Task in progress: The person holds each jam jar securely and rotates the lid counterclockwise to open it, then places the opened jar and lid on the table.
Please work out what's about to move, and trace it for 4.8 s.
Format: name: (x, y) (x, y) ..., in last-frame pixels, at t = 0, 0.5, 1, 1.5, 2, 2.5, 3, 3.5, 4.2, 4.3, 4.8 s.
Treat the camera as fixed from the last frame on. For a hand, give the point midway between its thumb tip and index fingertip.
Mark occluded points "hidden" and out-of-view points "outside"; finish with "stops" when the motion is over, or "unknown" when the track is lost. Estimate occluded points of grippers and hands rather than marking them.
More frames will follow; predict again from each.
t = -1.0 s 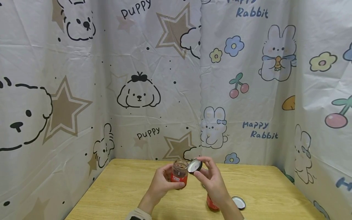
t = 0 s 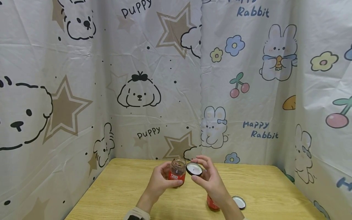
glass jam jar with red label: (177, 171) (177, 171) (175, 171) (172, 172) (169, 176) (169, 185) (170, 189) stops
black lid with white inside: (194, 169) (193, 171) (193, 171) (192, 172) (189, 175) (187, 186) (187, 191) (188, 194) (186, 196) stops
left hand: (181, 171) (180, 171) (178, 171) (175, 170) (172, 175) (172, 182) (173, 187) stops
right hand: (193, 165) (191, 167) (189, 166) (189, 167) (186, 170) (184, 180) (183, 185) (183, 188) (183, 190) stops

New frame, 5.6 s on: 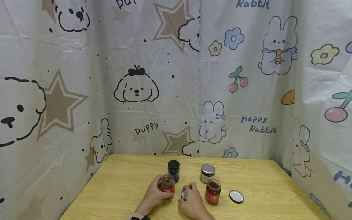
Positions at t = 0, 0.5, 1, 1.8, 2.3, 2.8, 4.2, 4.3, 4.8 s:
left hand: (171, 183) (171, 183) (171, 183) (171, 184) (171, 184) (171, 182) (177, 156) (181, 154) (200, 155)
right hand: (180, 191) (180, 191) (180, 191) (179, 191) (179, 191) (179, 188) (197, 162) (202, 159) (241, 156)

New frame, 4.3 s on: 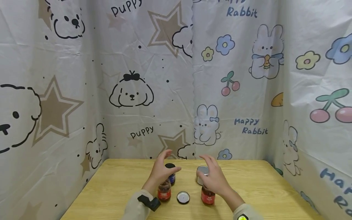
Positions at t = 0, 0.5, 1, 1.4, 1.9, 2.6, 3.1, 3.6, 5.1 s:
glass jam jar with white label: (201, 179) (201, 179) (201, 179) (201, 179) (202, 178) (201, 179) (200, 175) (201, 167) (198, 155)
silver metal lid: (203, 171) (203, 171) (203, 171) (203, 171) (203, 171) (201, 172) (201, 168) (202, 161) (201, 148)
left hand: (177, 157) (195, 157) (200, 167) (201, 171) (203, 174) (202, 175) (201, 171) (202, 164) (199, 152)
right hand: (197, 161) (234, 157) (250, 169) (252, 176) (250, 183) (247, 186) (248, 187) (248, 187) (237, 164)

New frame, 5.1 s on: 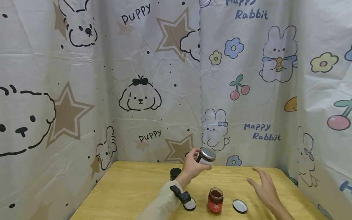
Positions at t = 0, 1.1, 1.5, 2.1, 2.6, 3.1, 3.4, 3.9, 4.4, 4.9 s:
glass jam jar with white label: (205, 160) (197, 158) (194, 161) (194, 173) stops
silver metal lid: (208, 153) (203, 153) (201, 156) (203, 169) (203, 174) stops
left hand: (206, 158) (201, 156) (199, 159) (199, 169) (196, 174) stops
right hand: (246, 170) (213, 154) (206, 153) (203, 157) (202, 166) (201, 169) stops

